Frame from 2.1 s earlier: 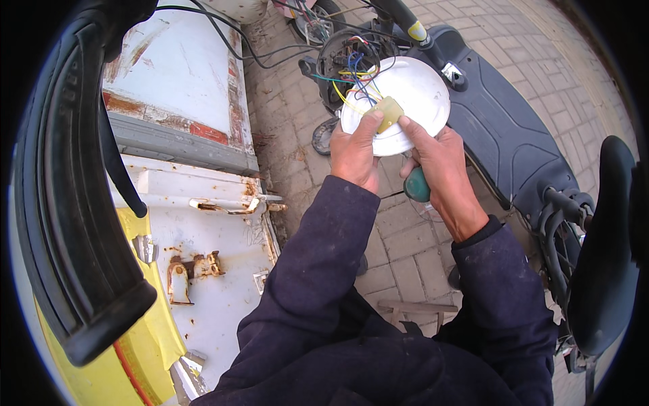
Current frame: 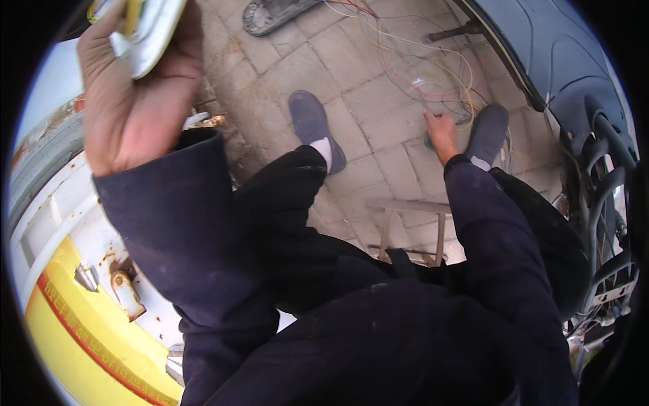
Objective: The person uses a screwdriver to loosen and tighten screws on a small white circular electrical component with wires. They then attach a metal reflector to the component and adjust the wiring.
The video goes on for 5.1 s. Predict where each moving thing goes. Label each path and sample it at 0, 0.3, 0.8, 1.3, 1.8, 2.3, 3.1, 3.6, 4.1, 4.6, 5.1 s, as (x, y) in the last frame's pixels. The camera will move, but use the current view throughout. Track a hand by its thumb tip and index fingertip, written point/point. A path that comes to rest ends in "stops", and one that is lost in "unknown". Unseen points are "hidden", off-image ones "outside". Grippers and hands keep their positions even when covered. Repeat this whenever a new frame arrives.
white round cover with wired circuit board: (152, 32) (121, 46) (125, 56) (131, 69) (140, 85) (188, 33) (181, 6) outside outside outside (205, 6)
left hand: (108, 22)/outside (94, 37)/(134, 4) (187, 139)/(228, 107) (200, 148)/(237, 118) (149, 63)/(188, 34) (116, 48)/(148, 25) (125, 45)/(156, 30) (147, 13)/outside (154, 15)/outside (148, 21)/(176, 0) (148, 11)/(170, 1)
right hand: (426, 112)/(434, 120) (426, 125)/(431, 123) (398, 140)/(398, 135) (386, 123)/(389, 118) (363, 104)/(357, 97) (366, 109)/(365, 105) (366, 109)/(362, 105) (441, 21)/(446, 16) unknown

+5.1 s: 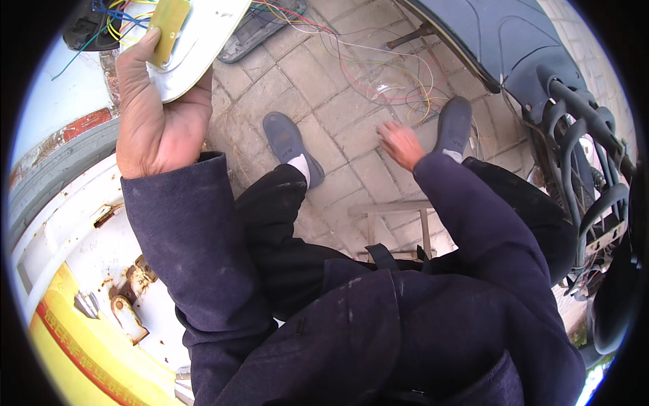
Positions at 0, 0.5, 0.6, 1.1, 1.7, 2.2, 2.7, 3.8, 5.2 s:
white round cover with wired circuit board: (193, 36) (230, 3) outside outside outside outside outside outside outside
screwdriver with green handle: (400, 143) (396, 147) (393, 142) (386, 147) (518, 30) (518, 25) (516, 24) stops
left hand: (147, 38)/(160, 30) (176, 25)/(187, 12) (181, 21)/(189, 12) (192, 13)/(190, 0) (193, 11)/outside (193, 9)/(205, 2) (190, 12)/(200, 3) (190, 13)/(199, 4) (196, 9)/outside
right hand: (382, 139)/(382, 134) (403, 145)/(400, 142) (399, 141)/(397, 137) (371, 141)/(378, 144) (505, 24)/(515, 27) (507, 19)/(513, 19) stops

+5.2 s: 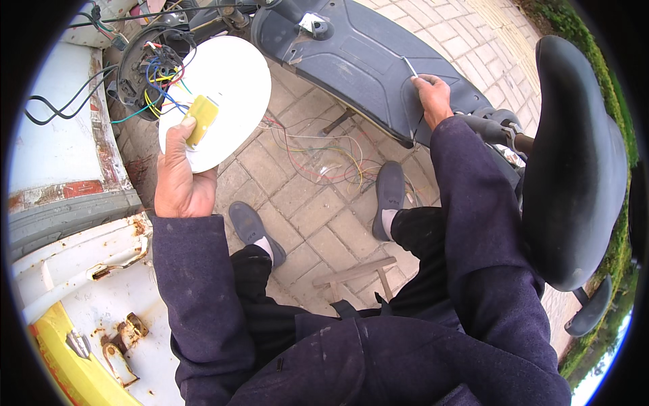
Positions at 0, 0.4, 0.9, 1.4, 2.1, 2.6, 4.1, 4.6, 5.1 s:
white round cover with wired circuit board: (218, 101) (219, 101) (220, 101) (219, 101) (219, 101) (217, 84) (231, 68) (224, 71) (220, 71)
screwdriver with green handle: (418, 79) (416, 81) (415, 87) (415, 87) (408, 86) (398, 84) (308, 181) (311, 175) (314, 174)
small metal screw: (403, 58) (403, 53) (404, 54) (404, 53) (396, 51) (375, 38) (234, 159) (230, 166) (226, 169)
right hand: (412, 78)/(415, 77) (412, 72)/(414, 72) (410, 73)/(412, 75) (410, 74)/(412, 75) (402, 71)/(404, 72) (390, 69)/(390, 67) (293, 185)/(289, 172) (292, 191)/(292, 174) (298, 192)/(296, 166)

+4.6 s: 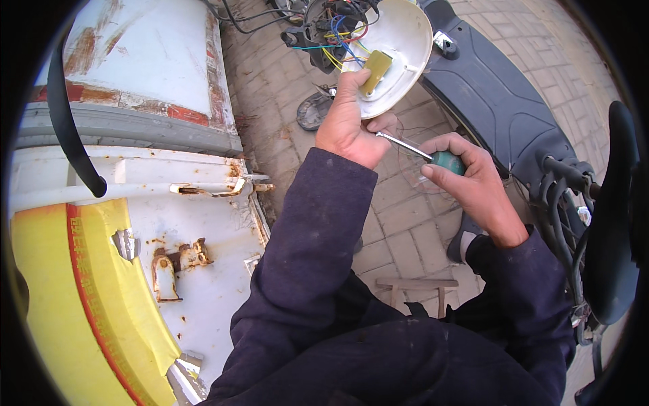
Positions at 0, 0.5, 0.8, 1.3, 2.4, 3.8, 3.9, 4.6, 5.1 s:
white round cover with wired circuit board: (389, 57) (387, 55) (389, 56) (394, 60) (388, 59) (387, 59) (388, 60) (399, 70) (405, 76)
screwdriver with green handle: (443, 164) (448, 163) (448, 163) (445, 160) (439, 169) (444, 169) (450, 169) (485, 129) (480, 129)
small metal screw: (378, 134) (376, 134) (377, 136) (375, 137) (371, 134) (370, 133) (370, 130) (403, 85) (404, 92)
left hand: (366, 69)/(373, 70) (362, 68)/(368, 68) (366, 68)/(374, 69) (369, 69)/(375, 71) (365, 66)/(373, 70) (363, 71)/(370, 71) (362, 71)/(366, 69) (381, 79)/(365, 61) (386, 81)/(373, 62)
right hand: (425, 171)/(426, 160) (431, 174)/(434, 153) (433, 173)/(433, 154) (429, 169)/(426, 151) (420, 175)/(421, 156) (435, 183)/(430, 158) (440, 180)/(435, 153) (479, 133)/(466, 114) (488, 109)/(460, 112)

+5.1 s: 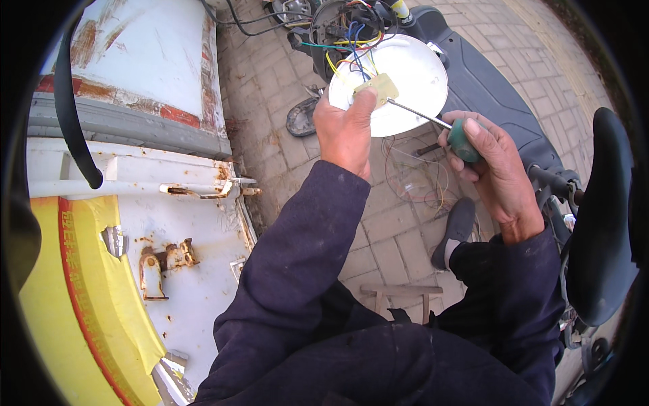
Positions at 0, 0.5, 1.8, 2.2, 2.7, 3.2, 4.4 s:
white round cover with wired circuit board: (391, 85) (392, 85) (394, 89) (393, 90) (390, 88) (392, 89) (376, 90)
screwdriver with green handle: (462, 137) (458, 137) (456, 139) (454, 137) (454, 142) (453, 145) (500, 51)
small metal screw: (389, 100) (387, 102) (386, 101) (384, 102) (383, 105) (383, 114) hidden
left hand: (373, 89)/(362, 72) (374, 89)/(363, 72) (374, 92)/(368, 83) (374, 92)/(368, 84) (371, 91)/(364, 82) (372, 92)/(365, 84) (357, 97)/(353, 85)
right hand: (470, 117)/(444, 121) (464, 118)/(441, 120) (450, 131)/(440, 121) (444, 141)/(439, 125) (439, 147)/(440, 129) (437, 151)/(439, 133) (502, 36)/(486, 29)

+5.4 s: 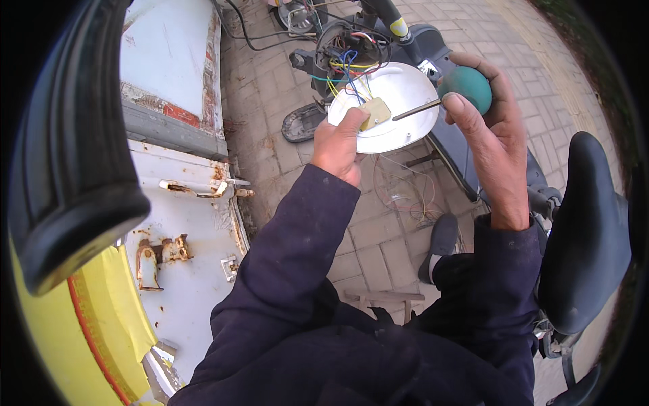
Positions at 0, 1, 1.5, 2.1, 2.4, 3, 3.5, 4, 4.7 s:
screwdriver with green handle: (460, 93) (446, 95) (445, 95) (448, 94) (447, 94) (443, 95) (438, 99) (425, 106) (435, 98)
small metal screw: (394, 119) (381, 125) (380, 125) (385, 124) (383, 124) (381, 125) (380, 127) (374, 130) (375, 125)
left hand: (365, 109)/(362, 99) (374, 111)/(372, 102) stops
right hand: (446, 92)/(453, 62) (435, 96)/(439, 66) (434, 96)/(438, 67) (435, 97)/(441, 68) (436, 95)/(440, 67) (431, 99)/(435, 69) (422, 110)/(434, 68) (406, 123)/(417, 72) (417, 111)/(427, 69)

